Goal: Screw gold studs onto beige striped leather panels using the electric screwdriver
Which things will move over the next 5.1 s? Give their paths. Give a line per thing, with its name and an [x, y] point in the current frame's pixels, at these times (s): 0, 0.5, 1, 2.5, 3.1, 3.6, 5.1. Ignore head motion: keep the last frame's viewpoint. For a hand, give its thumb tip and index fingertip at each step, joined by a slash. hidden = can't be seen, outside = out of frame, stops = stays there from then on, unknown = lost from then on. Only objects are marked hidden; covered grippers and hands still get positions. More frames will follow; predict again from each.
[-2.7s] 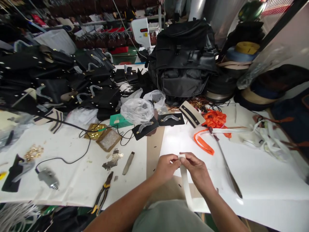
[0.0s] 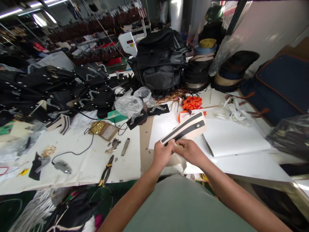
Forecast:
white tape strip: [181, 159] [173, 170] [198, 161] [204, 171] [204, 174] [204, 170] [167, 175]
beige striped panel with black back and handle: [184, 130] [175, 136] [179, 154] [188, 172] [189, 167] [192, 166] hidden
left hand: [175, 140]/[174, 138] [171, 142]/[167, 139] [168, 162]/[167, 155] [189, 146]/[189, 147] [191, 147]/[191, 147] [193, 144]/[191, 147] outside
right hand: [173, 147]/[176, 152] [175, 166]/[177, 173] [196, 145]/[196, 152] [196, 154]/[197, 161] [196, 150]/[199, 159] [195, 151]/[200, 158] [159, 159]/[166, 164]

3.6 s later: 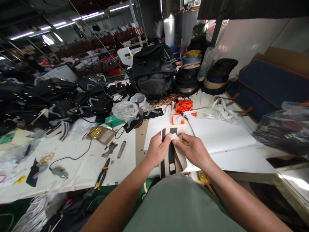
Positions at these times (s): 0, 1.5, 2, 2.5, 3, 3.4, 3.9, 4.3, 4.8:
white tape strip: [182, 157] [152, 165] [155, 150] [155, 148] [154, 145] [153, 143] [163, 153] [164, 143] [168, 143]
beige striped panel with black back and handle: [133, 123] [133, 123] [133, 123] [130, 122] [129, 124] [133, 139] [150, 153] [160, 155] [161, 150]
left hand: [172, 135]/[172, 139] outside [135, 145]/[136, 143] [135, 125]/[134, 119] [135, 128]/[133, 119] [130, 128]/[132, 121] [148, 145]/[150, 137] [161, 141]/[160, 138] [164, 137]/[163, 139]
right hand: [174, 141]/[179, 148] [145, 151]/[152, 156] [152, 142]/[158, 153] unknown

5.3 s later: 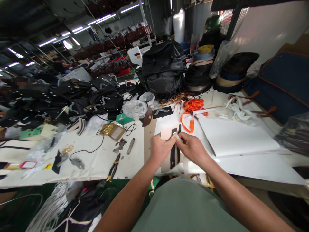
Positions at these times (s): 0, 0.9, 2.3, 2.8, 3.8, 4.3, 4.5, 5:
white tape strip: [178, 140] [188, 156] [185, 156] [183, 154] [173, 155] [158, 153] [157, 158] [168, 151]
beige striped panel with black back and handle: [171, 149] [176, 151] [171, 130] [167, 130] [167, 128] hidden hidden hidden
left hand: [175, 135]/[172, 137] [174, 150]/[170, 145] [181, 149]/[180, 147] [180, 149]/[176, 144] [170, 146]/[169, 144] unknown
right hand: [175, 139]/[180, 145] [180, 147]/[186, 155] [185, 153]/[192, 162] [181, 152]/[193, 160] [172, 150]/[177, 156] [154, 152]/[159, 157] [154, 156]/[162, 159] [163, 141]/[171, 149]

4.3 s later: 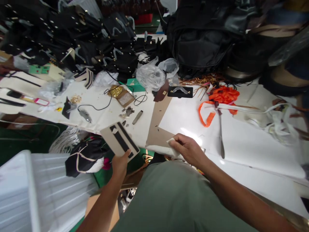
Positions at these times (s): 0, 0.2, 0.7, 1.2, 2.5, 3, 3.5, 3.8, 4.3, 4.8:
white tape strip: [173, 145] [169, 148] [184, 146] [193, 130] [198, 128] [208, 150] [213, 165] [213, 169] [201, 160] [187, 146]
beige striped panel with black back and handle: [180, 92] [180, 92] [180, 92] [180, 92] hidden [193, 139] [193, 146] [191, 144] [199, 125] [185, 133]
right hand: [169, 143]/[172, 149] [167, 145]/[173, 151] [183, 133]/[187, 145] [201, 115]/[197, 119] [201, 110]/[199, 120] [208, 123]/[205, 133] [208, 134]/[206, 143] [207, 136]/[204, 145] [205, 133]/[203, 133] [189, 147]/[190, 155]

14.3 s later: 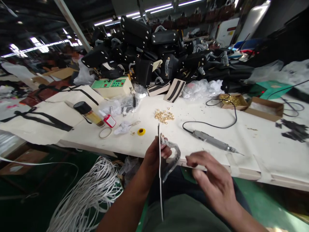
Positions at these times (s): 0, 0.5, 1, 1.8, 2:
beige striped panel with black back and handle: [161, 171] [194, 192] [190, 194] [194, 196] [191, 187]
right hand: [191, 171]/[185, 163] [181, 150]/[176, 151] [190, 151]/[184, 152] [192, 151]/[187, 152] [195, 144]/[194, 135]

